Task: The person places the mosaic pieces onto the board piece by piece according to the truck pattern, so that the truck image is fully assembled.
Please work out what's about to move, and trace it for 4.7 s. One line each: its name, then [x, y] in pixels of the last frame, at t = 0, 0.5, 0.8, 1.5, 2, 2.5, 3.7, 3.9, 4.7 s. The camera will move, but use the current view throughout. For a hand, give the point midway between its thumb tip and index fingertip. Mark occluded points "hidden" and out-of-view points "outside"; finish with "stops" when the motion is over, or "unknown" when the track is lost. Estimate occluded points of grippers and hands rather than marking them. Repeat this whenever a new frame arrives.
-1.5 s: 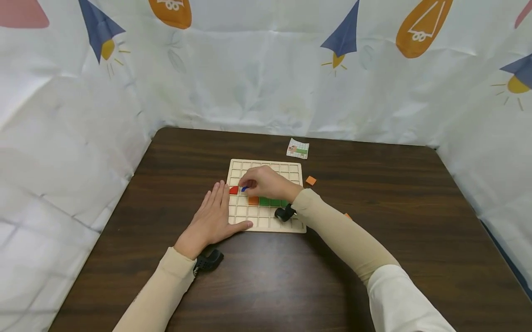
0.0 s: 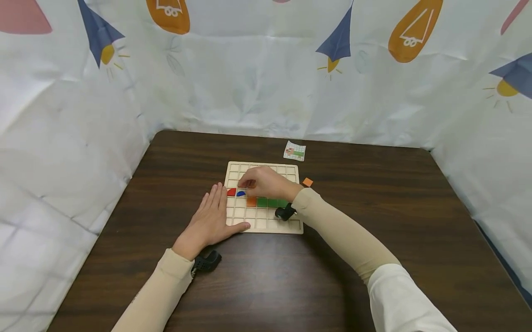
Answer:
orange square tile: hidden hidden hidden [344, 218] [344, 217] [345, 215] [266, 188] [254, 190] [242, 199]
right hand: [232, 190] [258, 187] [275, 185] [321, 202] [332, 216] [335, 217] [254, 188] [242, 191] [229, 200]

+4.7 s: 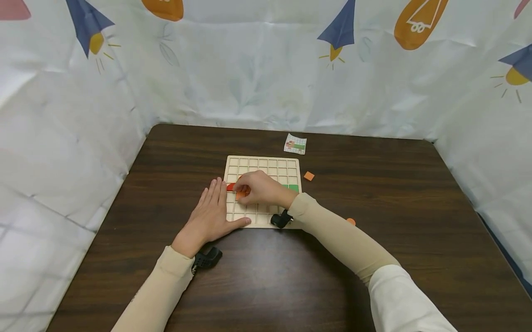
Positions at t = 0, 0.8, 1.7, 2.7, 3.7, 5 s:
orange square tile: [309, 176] hidden [306, 174] [233, 193] stops
right hand: [227, 197] [273, 175] [293, 174] [217, 195] [213, 196] [294, 176]

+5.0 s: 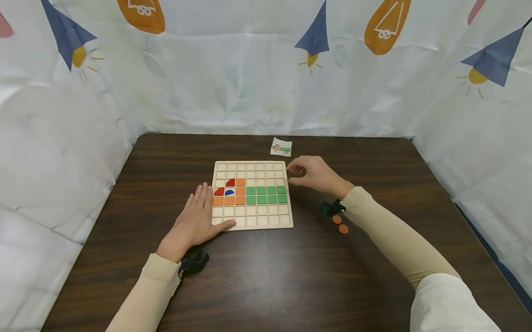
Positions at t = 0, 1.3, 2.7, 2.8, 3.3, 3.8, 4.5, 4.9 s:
orange round tile: [337, 219] [338, 218] [282, 193] [274, 193] [244, 198] [231, 205] [230, 207] [231, 209]
right hand: [281, 177] [326, 218] [271, 197] [264, 196] [232, 202] [218, 208] [218, 209] [249, 199]

